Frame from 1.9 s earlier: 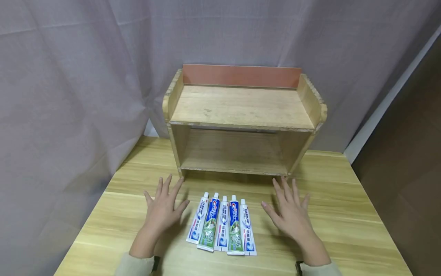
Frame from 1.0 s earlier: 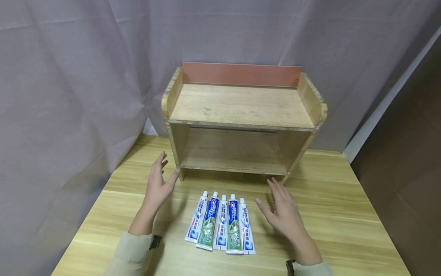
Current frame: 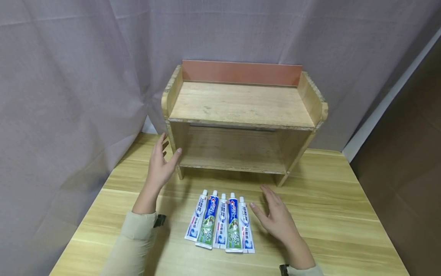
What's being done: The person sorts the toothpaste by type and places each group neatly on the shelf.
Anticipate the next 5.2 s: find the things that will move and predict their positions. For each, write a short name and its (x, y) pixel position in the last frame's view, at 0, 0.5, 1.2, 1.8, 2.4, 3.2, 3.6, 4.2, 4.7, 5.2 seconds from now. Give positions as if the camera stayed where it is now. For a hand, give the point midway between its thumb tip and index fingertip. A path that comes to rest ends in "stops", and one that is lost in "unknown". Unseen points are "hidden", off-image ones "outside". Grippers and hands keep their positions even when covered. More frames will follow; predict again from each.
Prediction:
white toothpaste tube: (246, 226) (246, 226) (246, 226) (246, 226) (248, 224) (252, 221) (252, 218) (251, 212) (253, 207) (255, 202)
right hand: (264, 194) (260, 199) (252, 212) (251, 219) (251, 219) (253, 216) (254, 213) (253, 205) (256, 201) (260, 196)

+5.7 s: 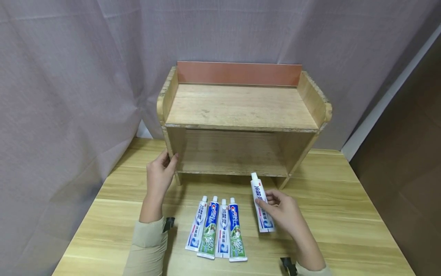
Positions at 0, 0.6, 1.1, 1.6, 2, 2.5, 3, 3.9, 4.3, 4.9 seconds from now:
white toothpaste tube: (261, 204) (264, 197) (267, 193) (270, 188) (272, 184) (278, 178) (284, 170) (287, 153) (287, 146) (286, 133)
right hand: (265, 197) (267, 192) (270, 187) (273, 183) (276, 179) (282, 173) (287, 166) (291, 148) (290, 142) (290, 130)

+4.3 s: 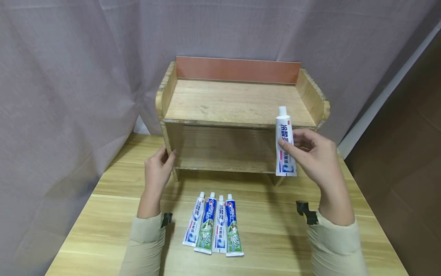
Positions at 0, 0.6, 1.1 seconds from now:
white toothpaste tube: (285, 143) (284, 130) (282, 117)
right hand: (289, 139) (288, 127) (287, 113)

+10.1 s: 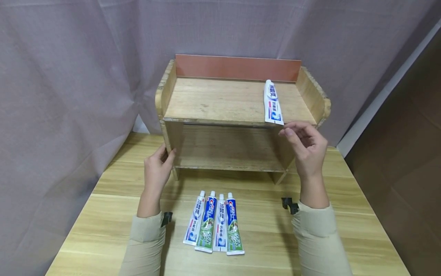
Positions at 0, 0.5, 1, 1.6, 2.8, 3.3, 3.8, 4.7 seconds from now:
right hand: (293, 129) (290, 136) (285, 142) (279, 149) (265, 172) (263, 176) (262, 180) (251, 185)

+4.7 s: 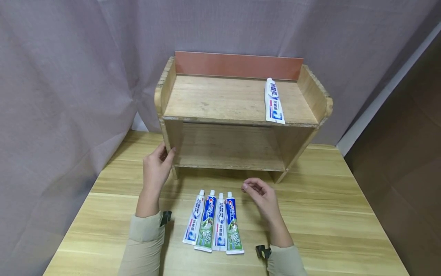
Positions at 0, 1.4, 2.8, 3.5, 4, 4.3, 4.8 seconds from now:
right hand: (252, 185) (241, 199) (240, 217) (240, 216) stops

